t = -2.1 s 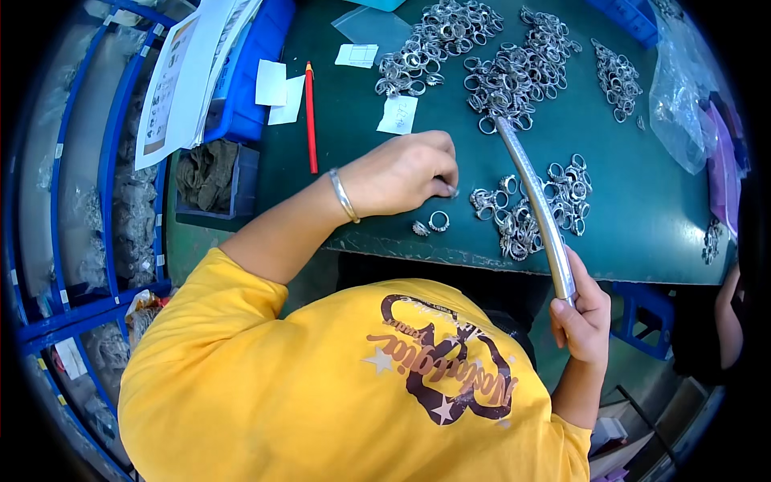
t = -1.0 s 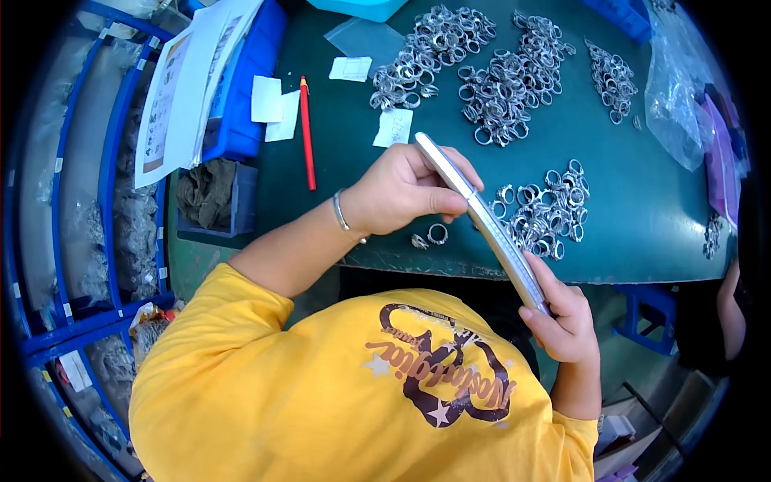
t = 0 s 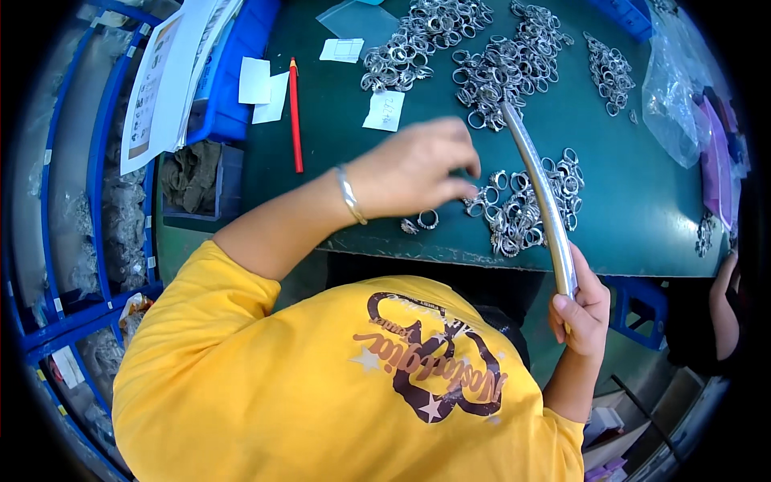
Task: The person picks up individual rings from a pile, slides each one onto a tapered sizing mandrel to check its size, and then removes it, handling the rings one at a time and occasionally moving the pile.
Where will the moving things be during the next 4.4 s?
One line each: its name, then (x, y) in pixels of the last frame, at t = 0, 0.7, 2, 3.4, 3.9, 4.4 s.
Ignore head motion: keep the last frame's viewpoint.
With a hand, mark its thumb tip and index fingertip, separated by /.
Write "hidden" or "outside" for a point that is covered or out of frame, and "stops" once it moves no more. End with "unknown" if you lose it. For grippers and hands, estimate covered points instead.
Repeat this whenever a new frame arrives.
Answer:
tapered metal sizing mandrel: (547, 202) (526, 212) (556, 207) (485, 203) (598, 182) (658, 169)
silver ring: hidden (461, 127) (380, 55) hidden hidden hidden
silver ring: hidden (466, 192) (466, 192) (484, 196) hidden hidden
silver ring: (410, 225) (410, 225) (410, 225) (410, 225) (410, 225) (432, 184)
left hand: (469, 189)/(470, 173) (449, 124)/(456, 121) (397, 67)/(394, 53) (472, 213)/(492, 184) (421, 230)/(446, 185) (432, 193)/(439, 183)
right hand: (558, 297)/(564, 242) (548, 311)/(552, 256) (562, 301)/(570, 249) (525, 296)/(527, 237) (605, 259)/(601, 208) (662, 211)/(653, 179)

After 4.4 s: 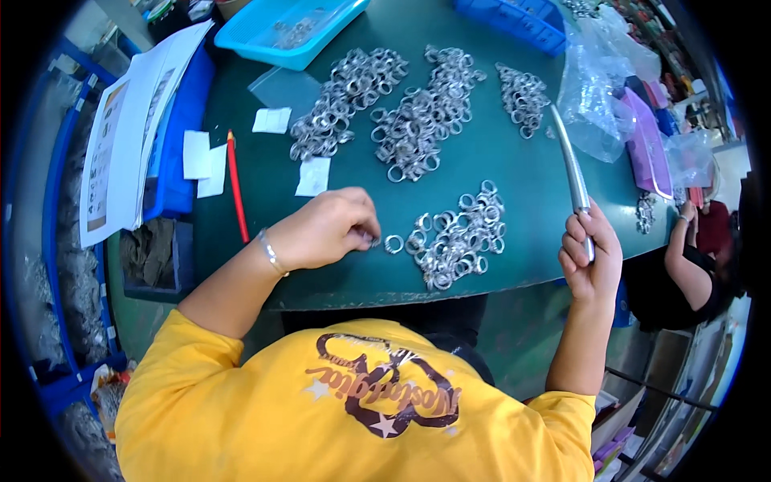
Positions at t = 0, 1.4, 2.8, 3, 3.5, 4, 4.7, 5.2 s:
tapered metal sizing mandrel: (576, 178) (414, 245) (419, 232) (420, 234) (473, 239) (443, 245) (430, 254) (490, 227)
silver ring: (365, 237) (393, 224) hidden hidden hidden hidden hidden hidden
silver ring: (394, 243) (394, 243) (404, 215) (403, 214) (352, 119) (385, 173) (423, 247) (408, 129)
left hand: (366, 246)/(371, 235) (392, 247)/(402, 219) (396, 228)/(403, 167) (396, 227)/(406, 178) (342, 119)/(351, 105) (389, 182)/(402, 159) (412, 264)/(432, 240) (414, 140)/(416, 121)
right hand: (585, 214)/(573, 187) (471, 318)/(460, 268) (467, 321)/(460, 268) (468, 318)/(462, 264) (499, 325)/(499, 275) (485, 326)/(481, 275) (478, 328)/(470, 281) (505, 309)/(505, 260)

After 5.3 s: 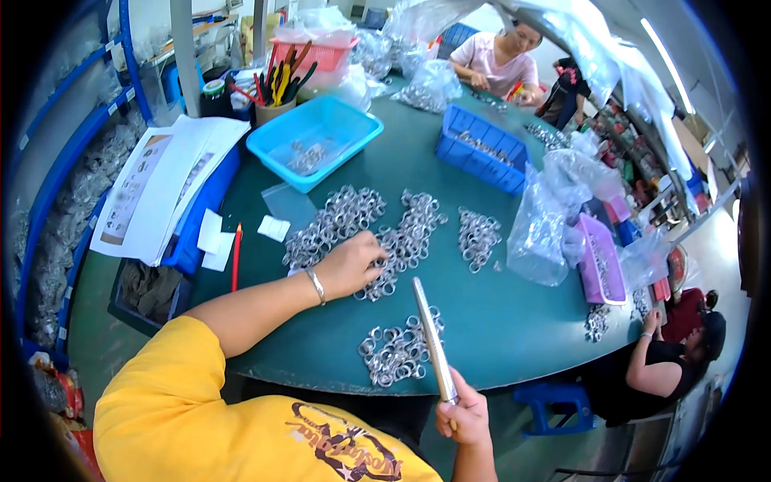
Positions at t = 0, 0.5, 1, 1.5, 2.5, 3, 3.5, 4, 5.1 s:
tapered metal sizing mandrel: (435, 342) (443, 343) (432, 347) (424, 349) (375, 349) (381, 354) (448, 353) (420, 356) (394, 354)
silver ring: hidden hidden (360, 343) (366, 308) (364, 332) (357, 312) hidden hidden hidden
silver ring: hidden hidden hidden (363, 326) (363, 326) (363, 326) (363, 326) (362, 309) (358, 291)
left hand: (379, 273)/(384, 258) (380, 269)/(379, 262) (365, 358)/(365, 341) (359, 311)/(360, 308) (361, 349)/(373, 327) (359, 328)/(371, 308) (375, 267)/(381, 255) (361, 308)/(368, 302) (358, 304)/(368, 289)
right hand: (442, 409)/(445, 368) (448, 410)/(452, 370) (441, 413)/(446, 374) (440, 419)/(441, 379) (408, 414)/(404, 371) (414, 424)/(409, 383) (451, 419)/(456, 381) (436, 424)/(437, 384) (424, 424)/(419, 383)

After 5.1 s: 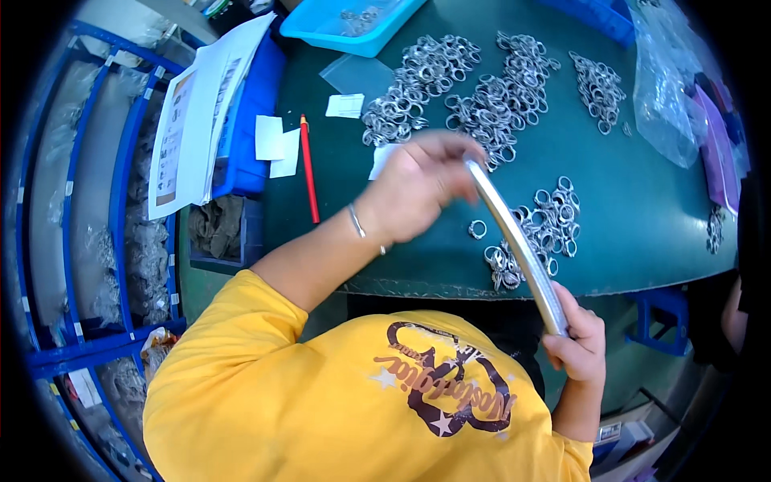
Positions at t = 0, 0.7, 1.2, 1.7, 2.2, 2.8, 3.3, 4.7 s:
tapered metal sizing mandrel: (520, 245) (556, 241) (557, 243) (564, 243) (567, 245) (568, 247) (523, 254) (556, 249)
silver ring: (477, 228) (477, 228) (477, 228) (477, 228) (477, 228) (478, 226) (476, 172) (385, 118)
left hand: (472, 182)/(482, 159) (442, 103)/(451, 91) (487, 136)/(465, 104) (497, 162)/(485, 103) (497, 95)/(491, 78) (474, 237)/(486, 220) (460, 169)/(471, 155) (393, 126)/(393, 109)
right hand: (548, 342)/(548, 285) (566, 337)/(572, 282) (567, 334)/(575, 281) (567, 330)/(577, 280) (569, 336)/(579, 285) (569, 339)/(581, 286) (546, 343)/(552, 290) (568, 341)/(573, 286)

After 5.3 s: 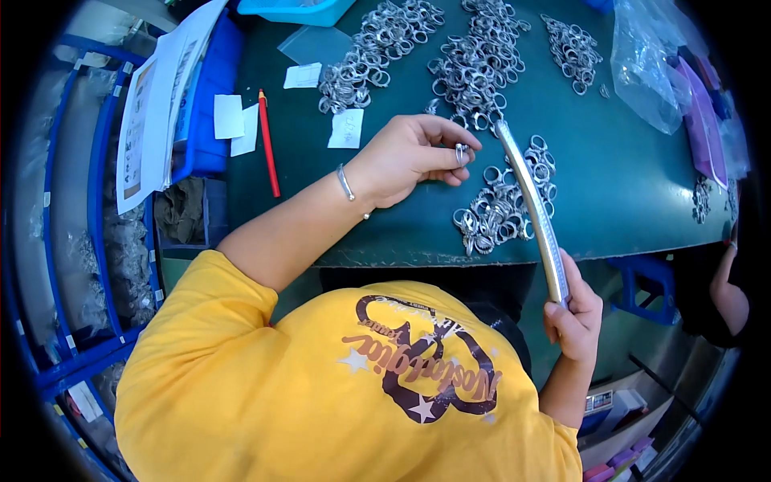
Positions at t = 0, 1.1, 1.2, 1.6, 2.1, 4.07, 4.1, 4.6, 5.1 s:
tapered metal sizing mandrel: (538, 211) (499, 220) (534, 218) (565, 216) (526, 220) (543, 207) (546, 208) (504, 159) (514, 138)
silver ring: (461, 153) (476, 176) (462, 94) hidden hidden hidden hidden hidden hidden
silver ring: hidden hidden hidden (503, 130) (464, 134) hidden hidden hidden hidden
left hand: (463, 153)/(478, 142) (472, 189)/(485, 171) (463, 108)/(467, 87) (499, 129)/(505, 121) (456, 131)/(469, 121) (476, 193)/(472, 183) (480, 191)/(475, 180) (481, 254)/(503, 227) (455, 225)/(463, 213)
right hand: (553, 309)/(558, 253) (530, 317)/(527, 261) (550, 313)/(554, 258) (565, 309)/(576, 257) (544, 313)/(551, 258) (551, 301)/(560, 247) (550, 301)/(561, 247) (509, 253)/(509, 216) (513, 233)/(516, 192)

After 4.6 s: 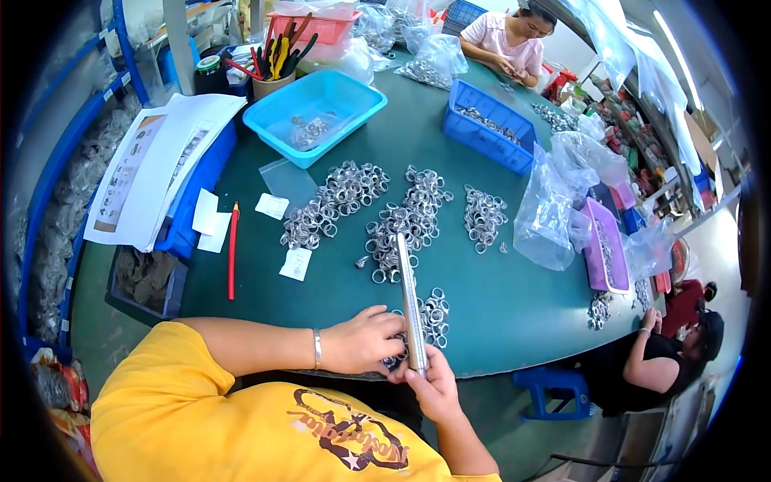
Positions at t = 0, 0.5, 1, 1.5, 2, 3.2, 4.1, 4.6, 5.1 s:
tapered metal sizing mandrel: (411, 304) (421, 288) (441, 279) (432, 279) (417, 294) (381, 312) (452, 335) (447, 332) (446, 331)
silver ring: hidden hidden hidden hidden (356, 278) (375, 304) (381, 257) hidden hidden
left hand: (387, 372)/(405, 353) (367, 349)/(375, 340) (364, 350)/(366, 341) (371, 326)/(354, 321) (353, 282)/(363, 267) (362, 313)/(373, 274) (381, 263)/(389, 251) (369, 262)/(366, 254) (388, 305)/(382, 298)
right hand: (409, 372)/(411, 345) (413, 357)/(418, 328) (422, 350)/(431, 320) (426, 353)/(434, 319) (421, 365)/(427, 332) (405, 382)/(408, 343) (454, 397)/(457, 369) (450, 393)/(454, 365) (447, 395)/(455, 364)

